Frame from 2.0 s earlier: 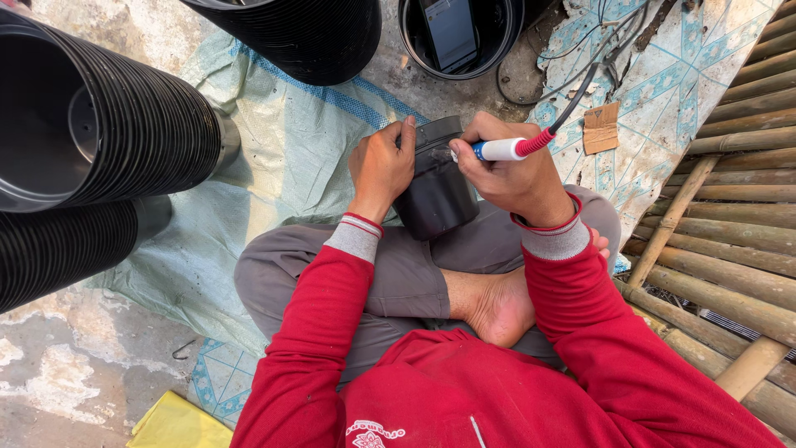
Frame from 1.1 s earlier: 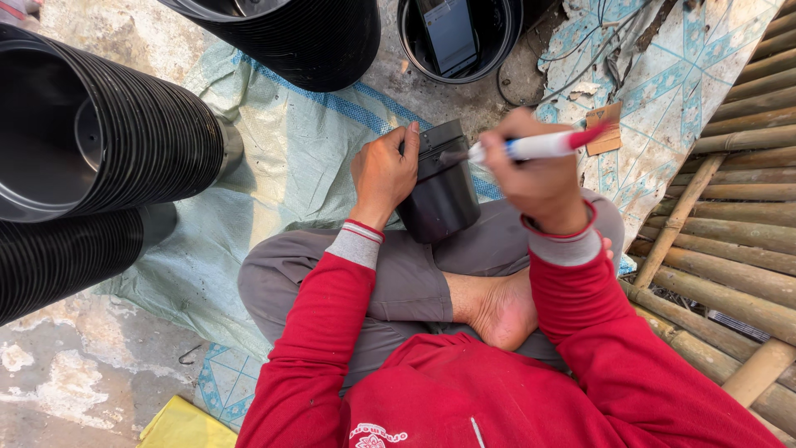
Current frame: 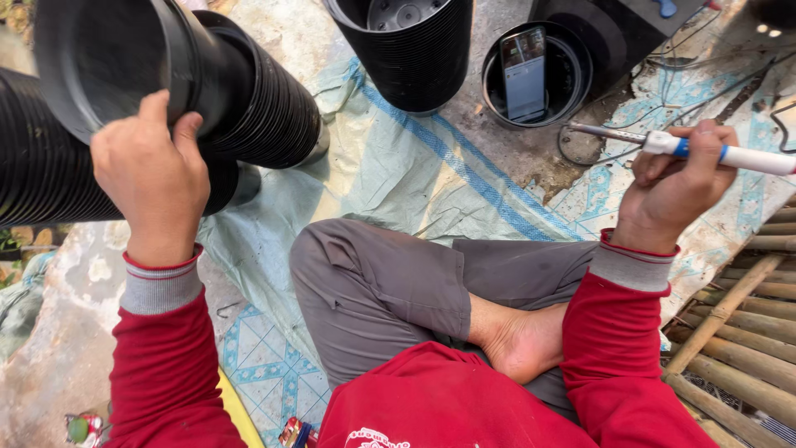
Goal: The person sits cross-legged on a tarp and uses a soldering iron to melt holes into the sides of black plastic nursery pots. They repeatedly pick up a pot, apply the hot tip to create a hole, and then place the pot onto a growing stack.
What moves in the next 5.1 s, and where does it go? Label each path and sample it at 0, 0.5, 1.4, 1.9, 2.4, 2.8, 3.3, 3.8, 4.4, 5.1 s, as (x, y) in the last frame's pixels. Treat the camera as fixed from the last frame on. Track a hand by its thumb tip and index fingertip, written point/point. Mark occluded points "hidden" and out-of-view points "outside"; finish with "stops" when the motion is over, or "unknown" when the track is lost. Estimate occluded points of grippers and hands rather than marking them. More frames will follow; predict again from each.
white and blue soldering iron: (690, 148) (686, 143) (691, 143) (690, 142) (702, 137) (659, 175) (569, 166) (523, 170) (620, 155) (658, 156)
dark grey plastic pot with rim holes: (118, 62) outside outside outside outside (480, 154) (507, 192) (461, 198) (476, 167) (498, 182)
black plastic nursery pot: (205, 77) (249, 53) stops
black plastic nursery pot: (396, 10) (396, 10) (396, 10) outside outside (530, 194) (500, 251) (465, 257) (473, 220) (484, 231)
left hand: (185, 125)/(164, 110) (222, 77)/(204, 49) (421, 31)/(411, 9) (403, 20)/(399, 11) (249, 12)/outside (479, 247)/(451, 190) (479, 255)/(492, 202) (447, 244)/(436, 190) (478, 219)/(482, 176) (490, 181)/(475, 184)
right hand: (711, 126)/(687, 149) (696, 119)/(676, 138) (696, 118)/(674, 137) (695, 116)/(673, 135) (725, 121)/(698, 123) (691, 179)/(668, 147) (555, 161)/(555, 141) (515, 161)/(516, 147) (616, 140)/(610, 129) (662, 139)/(642, 139)

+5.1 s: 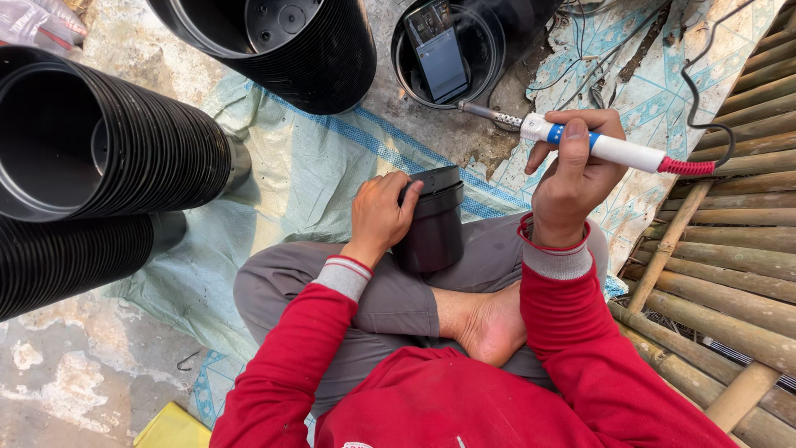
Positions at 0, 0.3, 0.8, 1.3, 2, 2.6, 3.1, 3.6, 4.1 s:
white and blue soldering iron: (578, 141) (565, 155) (510, 161) (494, 157) (478, 160) (461, 164) (453, 167) (534, 102) (501, 131)
dark grey plastic pot with rim holes: (430, 182) (426, 168) (414, 152) (412, 152) (411, 152) (412, 156) (415, 156) (416, 141) (418, 175)
black plastic nursery pot: (429, 231) (428, 220) (415, 203) (413, 201) (412, 202) (412, 206) (415, 206) (423, 214) (420, 235)
left hand: (421, 184)/(408, 188) (405, 162)/(398, 181) (391, 142)/(387, 165) (387, 142)/(385, 165) (388, 142)/(387, 168) (388, 145)/(385, 169) (390, 145)/(387, 171) (338, 148)/(362, 154) (355, 200)/(375, 158)
right hand: (579, 122)/(560, 123) (547, 133)/(541, 142) (483, 142)/(483, 156) (465, 141)/(466, 153) (449, 143)/(454, 155) (431, 153)/(442, 164) (427, 157)/(441, 167) (550, 100)/(523, 91) (490, 117)/(482, 116)

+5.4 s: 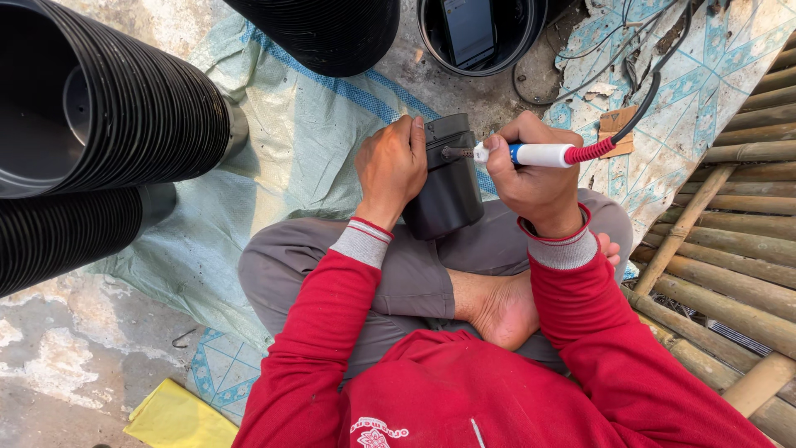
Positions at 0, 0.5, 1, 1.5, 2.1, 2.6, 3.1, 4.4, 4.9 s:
white and blue soldering iron: (525, 154) (514, 155) (507, 153) (497, 157) (620, 101) (556, 95) (540, 111) (524, 149) (512, 148)
dark grey plastic pot with rim holes: (442, 129) (441, 131) (445, 133) (445, 134) (455, 118) (453, 113) (467, 153) (439, 128) (440, 130)
black plastic nursery pot: (442, 189) (441, 190) (442, 192) (442, 192) (457, 186) (445, 200) (469, 216) (441, 188) (441, 189)
left hand: (421, 118)/(412, 142) (420, 120)/(412, 145) (422, 122)/(413, 146) (425, 122)/(416, 147) (391, 115)/(401, 135) (353, 122)/(395, 125) (448, 157)/(439, 161) (418, 116)/(410, 136) (417, 117)/(411, 138)
right hand: (491, 137)/(501, 147) (478, 141)/(493, 153) (467, 146)/(486, 153) (460, 148)/(479, 154) (607, 78)/(596, 77) (576, 73)/(547, 70) (522, 97)/(522, 87) (497, 125)/(499, 143) (477, 128)/(490, 147)

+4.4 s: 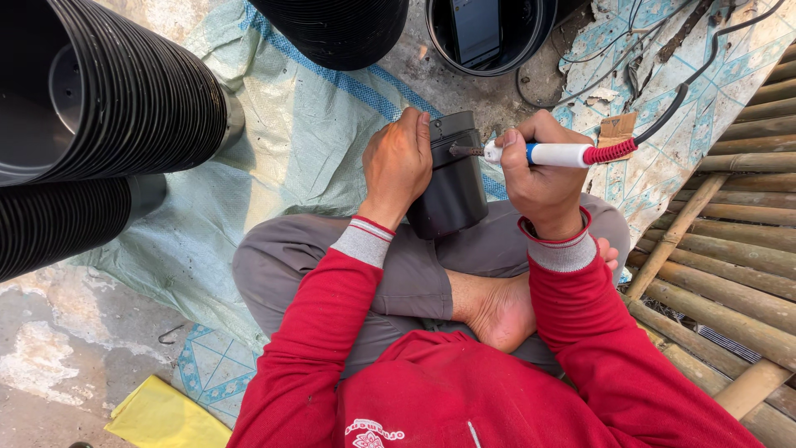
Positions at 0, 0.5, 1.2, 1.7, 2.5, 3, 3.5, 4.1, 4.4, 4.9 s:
white and blue soldering iron: (537, 153) (526, 151) (513, 155) (628, 143) (693, 119) (675, 121) (661, 117) (671, 109) stops
dark grey plastic pot with rim holes: (448, 127) (448, 129) (450, 132) (447, 145) (60, 259) outside outside outside outside outside
black plastic nursery pot: (445, 188) (445, 189) (445, 190) (439, 198) (227, 155) (3, 72) outside stops
left hand: (427, 114)/(418, 134) (426, 115)/(418, 137) (428, 118)/(419, 138) (425, 139)/(419, 143) (197, 363)/(168, 356) (3, 223)/outside (165, 13)/outside (363, 14)/outside outside outside
right hand: (512, 127)/(512, 146) (491, 129)/(503, 150) (478, 137)/(494, 152) (607, 108)/(591, 129) (702, 86)/(678, 111) (681, 87)/(658, 116) (664, 83)/(643, 113) (674, 77)/(655, 106) stops

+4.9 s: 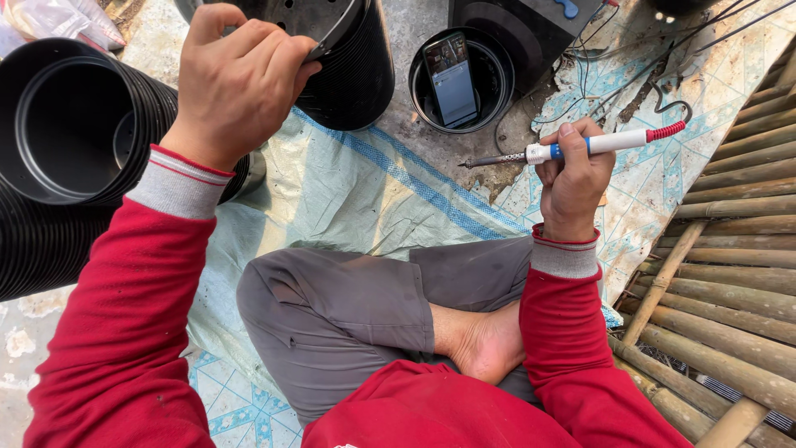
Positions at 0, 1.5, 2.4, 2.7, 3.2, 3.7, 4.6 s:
white and blue soldering iron: (575, 148) (475, 181) (536, 165) (507, 177) (493, 178) (482, 179) (456, 185)
dark grey plastic pot with rim holes: (280, 17) (424, 224) (434, 180) (424, 168) stops
black plastic nursery pot: (321, 37) (439, 277) (426, 223) (419, 211) (415, 212) (412, 213) (417, 218)
left hand: (303, 62)/(294, 57) (424, 282)/(410, 235) (409, 166)/(402, 189) (399, 157)/(394, 180) stops
right hand: (570, 125)/(560, 146) (456, 173)/(453, 166) (516, 147)/(516, 156) (485, 160)/(486, 170) (468, 164)/(470, 174) (458, 165)/(462, 175) (430, 174)/(443, 182)

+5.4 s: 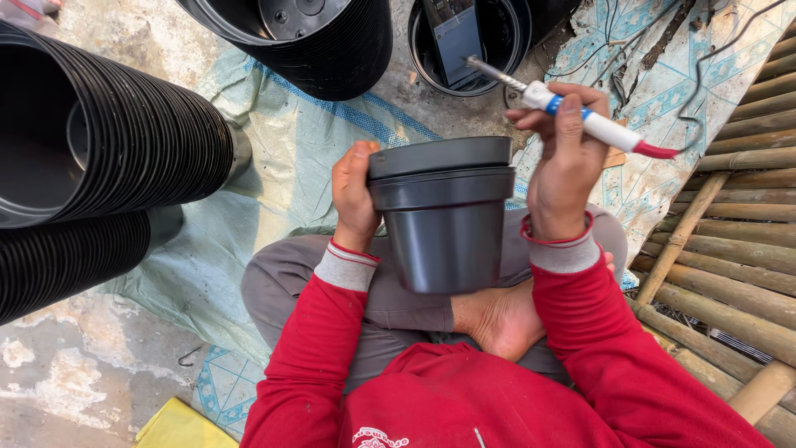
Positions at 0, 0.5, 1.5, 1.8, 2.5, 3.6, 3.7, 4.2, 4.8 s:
white and blue soldering iron: (570, 112) (554, 135) (549, 162) (524, 175) (511, 174) (483, 181) (480, 183) (541, 189) (530, 115)
dark grey plastic pot with rim holes: (440, 156) (456, 172) (441, 148) (440, 149) (434, 149) (440, 153) (440, 153) (435, 151) (440, 138)
black plastic nursery pot: (444, 229) (458, 240) (443, 204) (443, 205) (437, 204) (438, 209) (438, 209) (436, 206) (446, 225)
left hand: (359, 144)/(378, 169) (372, 194)/(396, 155) (416, 140)/(413, 165) (414, 138)/(410, 171) (411, 137)/(409, 168) (417, 141)/(414, 167) (418, 142)/(415, 167) (412, 139)/(408, 166) (343, 144)/(382, 166)
right hand: (571, 103)/(554, 97) (536, 118)/(528, 117) (520, 141)/(521, 153) (493, 154)/(497, 166) (480, 153)/(486, 168) (451, 168)/(466, 177) (449, 168)/(466, 178) (505, 160)/(508, 170) (552, 101)/(526, 97)

